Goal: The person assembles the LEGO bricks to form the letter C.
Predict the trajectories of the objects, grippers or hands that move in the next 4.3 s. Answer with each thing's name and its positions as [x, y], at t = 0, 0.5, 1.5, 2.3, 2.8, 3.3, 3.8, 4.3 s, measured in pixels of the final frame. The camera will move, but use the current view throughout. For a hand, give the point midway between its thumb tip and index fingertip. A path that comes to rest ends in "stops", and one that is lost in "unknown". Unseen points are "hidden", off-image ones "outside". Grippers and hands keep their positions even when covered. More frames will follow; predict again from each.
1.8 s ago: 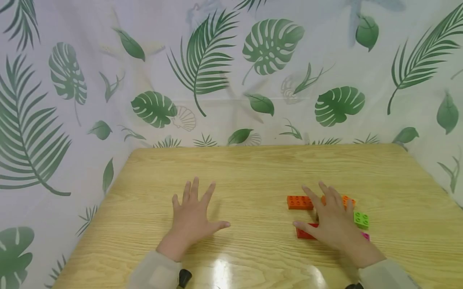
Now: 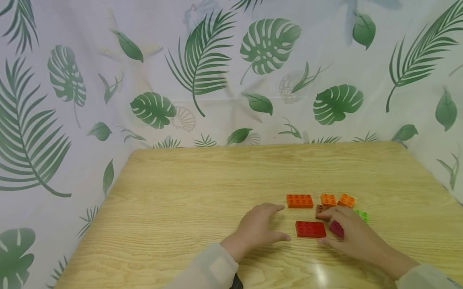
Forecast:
long red LEGO brick: [310, 230] [310, 230] [310, 227] [281, 222] [264, 221] [256, 223] stops
left hand: [290, 215] [299, 218] [302, 220] [278, 215] [261, 215] [255, 216] stops
right hand: [316, 222] [316, 224] [315, 220] [289, 215] [273, 216] [267, 218] stops

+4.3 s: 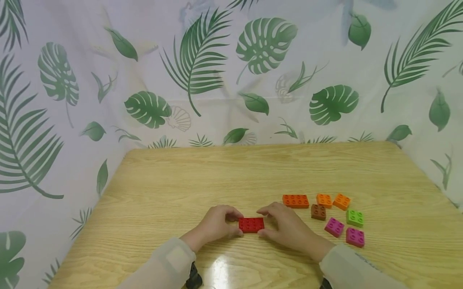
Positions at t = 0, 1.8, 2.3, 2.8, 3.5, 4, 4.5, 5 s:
square magenta LEGO brick: [354, 237] [354, 237] [354, 237] [356, 236] [344, 228] [315, 224] [288, 222] [272, 221]
right hand: [262, 215] [336, 220] [347, 227] [351, 230] [342, 224] [316, 219] [291, 216] [276, 215]

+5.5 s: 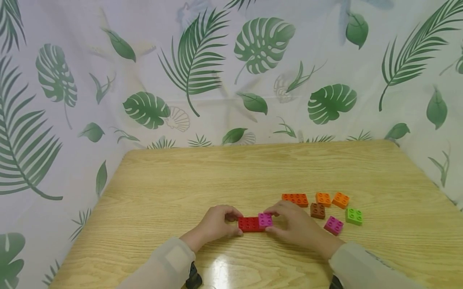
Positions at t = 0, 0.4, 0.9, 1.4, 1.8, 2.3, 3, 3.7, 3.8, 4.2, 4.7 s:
square magenta LEGO brick: [333, 226] [333, 226] [333, 226] [333, 226] [333, 226] [333, 226] [333, 226] [336, 223] [334, 221] [322, 217] [289, 213]
right hand: [269, 215] [267, 214] [268, 215] [269, 213] [282, 211] [305, 211] [331, 216] [331, 216] [330, 215] [321, 214] [292, 208]

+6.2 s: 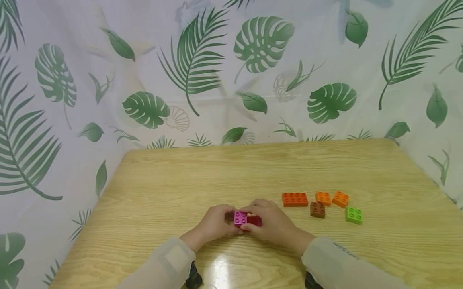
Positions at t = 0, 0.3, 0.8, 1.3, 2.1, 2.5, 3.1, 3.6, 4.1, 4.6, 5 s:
right hand: [247, 213] [245, 213] [244, 213] [245, 214] [244, 214] [251, 209] [278, 207] [306, 202] [331, 203] [346, 206] [349, 209]

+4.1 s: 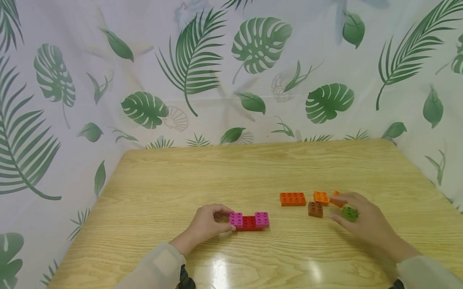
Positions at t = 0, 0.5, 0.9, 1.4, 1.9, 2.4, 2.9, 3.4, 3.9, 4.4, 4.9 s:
square lime green LEGO brick: [350, 214] [350, 214] [351, 213] [355, 206] [336, 200] [302, 202] [274, 205] [250, 210] [236, 214] stops
right hand: [328, 203] [343, 206] [346, 208] [350, 202] [333, 199] [303, 199] [276, 202] [255, 206] [243, 210] stops

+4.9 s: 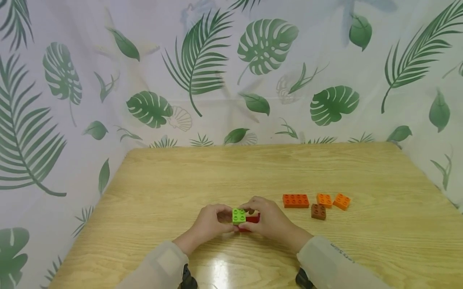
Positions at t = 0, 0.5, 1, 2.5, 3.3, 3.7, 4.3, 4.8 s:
right hand: [245, 212] [246, 212] [246, 212] [288, 201] [326, 194] [334, 192] [338, 196] [337, 188]

